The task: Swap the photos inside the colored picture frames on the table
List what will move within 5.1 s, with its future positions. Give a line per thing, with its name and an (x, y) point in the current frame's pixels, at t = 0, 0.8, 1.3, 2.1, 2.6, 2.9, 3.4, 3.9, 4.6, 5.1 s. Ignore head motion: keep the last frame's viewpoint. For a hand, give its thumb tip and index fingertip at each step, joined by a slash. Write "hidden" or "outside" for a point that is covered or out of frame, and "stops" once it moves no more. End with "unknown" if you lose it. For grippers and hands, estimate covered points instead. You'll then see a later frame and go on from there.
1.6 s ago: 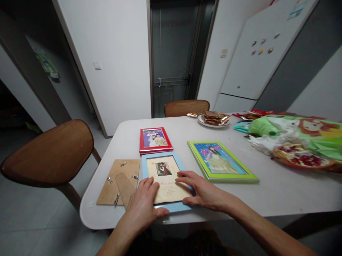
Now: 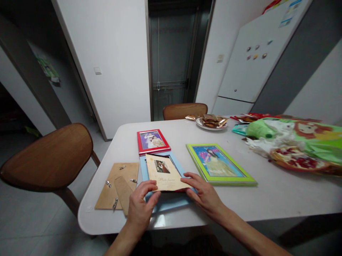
brown backing board of the blue frame: (118, 186) (118, 186) (118, 186) (118, 186) (118, 186) (118, 186) (118, 186) (118, 186) (114, 188) (162, 179)
left hand: (157, 191)/(158, 188) (159, 183)/(155, 174) (165, 200)/(160, 181) (163, 200)/(163, 189) (164, 199)/(163, 190) (164, 198)/(164, 190) (162, 196)/(162, 187) (154, 197)/(157, 191) (109, 211)/(108, 192) (158, 203)/(155, 184)
right hand: (187, 189)/(179, 182) (184, 172)/(183, 160) (177, 173)/(173, 162) (177, 173)/(171, 164) (179, 200)/(171, 175) (178, 197)/(173, 185) (177, 185)/(175, 185) (167, 183)/(168, 183) (120, 204)/(118, 182) (179, 191)/(169, 181)

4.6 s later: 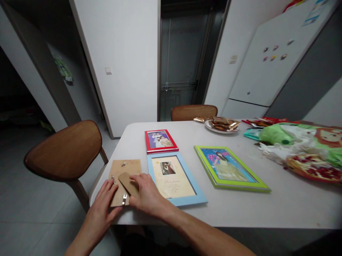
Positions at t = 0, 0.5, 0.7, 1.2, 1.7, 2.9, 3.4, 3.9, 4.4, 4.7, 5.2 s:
brown backing board of the blue frame: (125, 182) (171, 177) (171, 176) (169, 178) stops
left hand: (119, 202)/(118, 185) (166, 199)/(164, 181) (165, 198)/(164, 182) (172, 213)/(167, 195) (166, 212)/(163, 202) stops
right hand: (130, 197)/(129, 177) (188, 190)/(178, 179) (189, 190)/(178, 180) (183, 194)/(174, 183) (175, 200)/(168, 196) (172, 210)/(168, 200) (180, 180)/(175, 178) (178, 170)/(177, 173) (166, 175)/(162, 174) (155, 177)/(156, 181) (155, 178)/(155, 182)

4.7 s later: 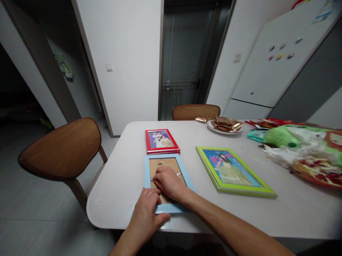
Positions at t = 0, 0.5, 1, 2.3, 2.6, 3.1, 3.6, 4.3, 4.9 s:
light blue picture frame: (168, 182) (167, 182) (168, 183) (215, 169) (225, 155) (229, 161) (230, 164) stops
brown backing board of the blue frame: (168, 181) (168, 181) (168, 181) (215, 167) hidden hidden hidden hidden hidden
red picture frame: (161, 140) (161, 140) (161, 140) (161, 140) (161, 140) (161, 140) (161, 140) (162, 152) (172, 185)
purple wedding photo: (161, 140) (161, 140) (161, 140) (161, 140) (161, 140) (161, 140) (161, 140) (162, 151) hidden
left hand: (164, 216)/(161, 209) (166, 216)/(161, 208) (164, 217)/(161, 208) (211, 201)/(193, 183) (226, 171)/(203, 149) (228, 180)/(215, 163) (184, 163)/(176, 156) (155, 158)/(155, 157) (195, 219)/(199, 201)
right hand: (154, 179)/(156, 184) (155, 181)/(155, 184) (160, 164)/(159, 165) unknown

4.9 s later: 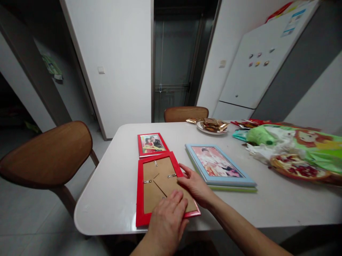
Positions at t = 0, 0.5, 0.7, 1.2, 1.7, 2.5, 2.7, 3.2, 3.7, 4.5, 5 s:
brown backing board of the red frame: (163, 185) (162, 188) (161, 188) (161, 187) (161, 187) (161, 187) (161, 187) (160, 187) (145, 184) (120, 190) (108, 189)
cream paper insert of the red frame: hidden hidden hidden hidden hidden hidden hidden hidden (166, 170) (166, 170) (167, 188)
left hand: (183, 218)/(187, 200) (162, 227)/(161, 203) (159, 227)/(158, 212) (159, 227)/(156, 214) (159, 227)/(156, 215) (159, 227)/(155, 215) (159, 227)/(155, 215) (159, 225)/(156, 208) (137, 193)/(135, 178) (128, 195)/(128, 180) (149, 200)/(148, 182)
right hand: (177, 177)/(176, 162) (179, 186)/(173, 175) (177, 183)/(170, 178) (167, 200)/(158, 196) (156, 188)/(152, 187) (153, 172)/(152, 171) (154, 175)/(152, 170) (162, 192)/(159, 183) (150, 188)/(147, 178) (176, 181)/(174, 170) (181, 179)/(179, 162)

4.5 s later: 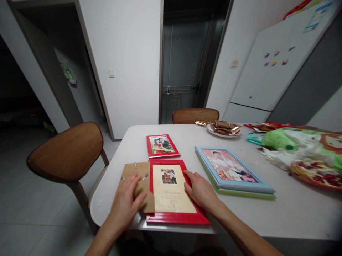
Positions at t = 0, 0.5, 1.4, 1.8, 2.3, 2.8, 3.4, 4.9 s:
brown backing board of the red frame: (135, 186) (126, 184) stops
cream paper insert of the red frame: (173, 188) (178, 188) (173, 181) (157, 183) (139, 185) (139, 185) hidden (171, 174)
purple wedding photo: hidden hidden hidden (147, 179) (156, 183) (156, 183) (157, 182) hidden
left hand: (140, 192)/(139, 178) (161, 198)/(158, 181) (177, 205)/(176, 183) (139, 187)/(129, 171) (142, 194)/(137, 179) (143, 194)/(138, 181) (150, 192)/(143, 175) (171, 202)/(171, 186)
right hand: (187, 182)/(184, 172) (192, 181)/(189, 164) (187, 174)/(187, 158) (192, 179)/(186, 166) (177, 187)/(173, 178) (172, 191)/(167, 183) (171, 193)/(166, 185) (185, 180)/(176, 165)

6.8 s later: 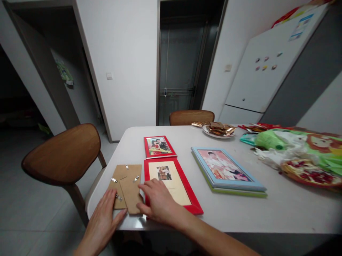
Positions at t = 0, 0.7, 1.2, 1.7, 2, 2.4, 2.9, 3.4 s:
brown backing board of the red frame: (125, 186) (131, 180) (171, 185) stops
left hand: (122, 208)/(117, 191) (129, 201)/(123, 181) (173, 216)/(165, 192) (172, 218)/(169, 208) (171, 216)/(167, 204) (170, 216)/(168, 204) (167, 217)/(167, 204) (167, 217)/(167, 205)
right hand: (140, 204)/(141, 187) (148, 196)/(141, 173) (189, 197)/(179, 187) (183, 196)/(177, 188) (172, 209)/(166, 201) (175, 204)/(168, 194) (180, 178)/(177, 177) (177, 178)/(174, 177)

